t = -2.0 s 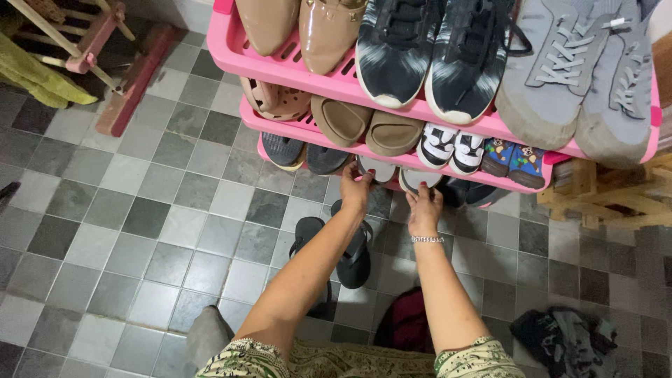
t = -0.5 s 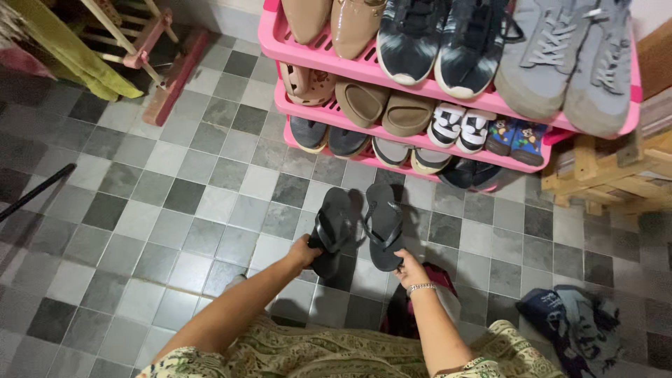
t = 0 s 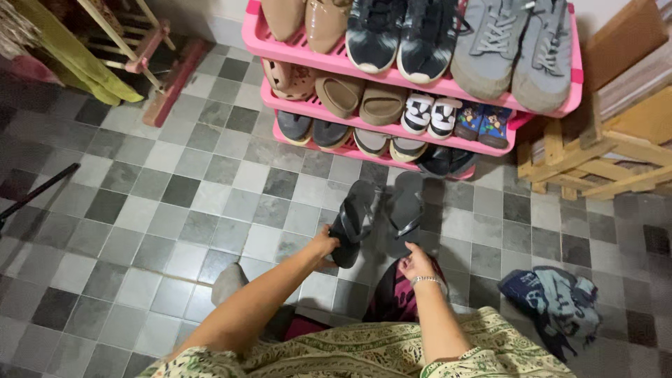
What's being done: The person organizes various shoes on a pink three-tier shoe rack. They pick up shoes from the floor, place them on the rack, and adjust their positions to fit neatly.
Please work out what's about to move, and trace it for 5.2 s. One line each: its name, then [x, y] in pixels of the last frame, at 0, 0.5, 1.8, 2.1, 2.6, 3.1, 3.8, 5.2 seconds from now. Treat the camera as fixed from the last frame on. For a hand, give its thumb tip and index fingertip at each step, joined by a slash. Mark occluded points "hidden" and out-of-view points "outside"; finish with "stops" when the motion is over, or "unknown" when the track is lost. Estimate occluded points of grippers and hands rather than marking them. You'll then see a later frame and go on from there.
black flip-flop: [352, 223] [346, 212] [342, 203] stops
black flip-flop: [405, 213] [391, 215] [382, 206] stops
left hand: [339, 245]/[335, 230] [347, 224]/[329, 207] [336, 228]/[325, 187] [320, 214]/[311, 172] [341, 178]/[332, 139] [362, 148]/[355, 105] [386, 90]/outside outside
right hand: [405, 237]/[408, 247] [391, 231]/[394, 231] [440, 218]/[464, 193] [434, 200]/[462, 175] [407, 183]/[435, 157] [390, 188]/[420, 162] [477, 152]/[520, 105] [645, 53]/outside

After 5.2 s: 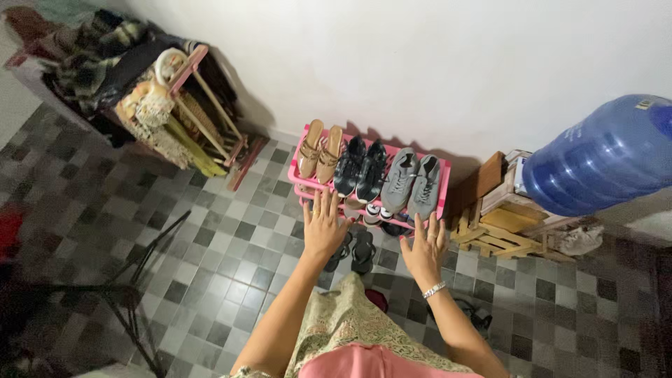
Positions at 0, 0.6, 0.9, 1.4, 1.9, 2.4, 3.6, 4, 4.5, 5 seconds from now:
black flip-flop: [340, 250] [340, 250] [340, 250] [340, 250] [340, 250] [340, 250] [347, 252] [349, 253] [372, 250] [385, 257]
black flip-flop: [362, 252] [362, 252] [362, 252] [362, 252] [362, 252] [362, 252] [392, 245] [393, 239] hidden hidden
left hand: [351, 220]/[334, 191] [340, 220]/[328, 187] [334, 217]/[325, 189] [332, 229]/[329, 208] [325, 247]/[323, 232] [320, 265]/[314, 255] [335, 274]/[333, 273] [335, 277]/[333, 274] [362, 278]/[361, 275] [351, 280]/[346, 276]
right hand: [402, 239]/[417, 215] [396, 234]/[412, 210] [392, 244]/[406, 224] [366, 253]/[373, 243] [357, 266]/[356, 266] [353, 279]/[354, 283] [390, 256]/[392, 255] [396, 240]/[398, 240] [373, 268]/[374, 268] [389, 278]/[392, 275]

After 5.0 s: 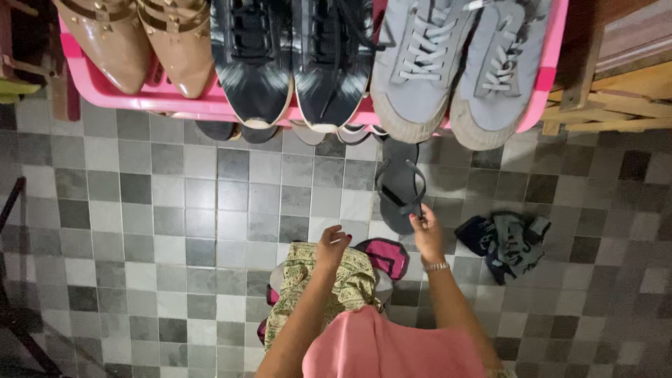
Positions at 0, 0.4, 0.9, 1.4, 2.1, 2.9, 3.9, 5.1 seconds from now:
black flip-flop: [400, 186] [399, 182] [409, 163] [405, 160] [402, 150] [417, 139] [417, 139] hidden
left hand: [349, 239]/[340, 229] [338, 241]/[330, 233] [321, 242]/[316, 234] [317, 247]/[315, 241] [316, 249]/[314, 244] [299, 229]/[277, 207] outside/[91, 356] unknown
right hand: [411, 218]/[415, 208] [413, 208]/[415, 201] [423, 181]/[429, 171] [417, 169]/[425, 160] [424, 141]/[433, 141] [381, 194]/[398, 175] [434, 328]/[493, 278] unknown

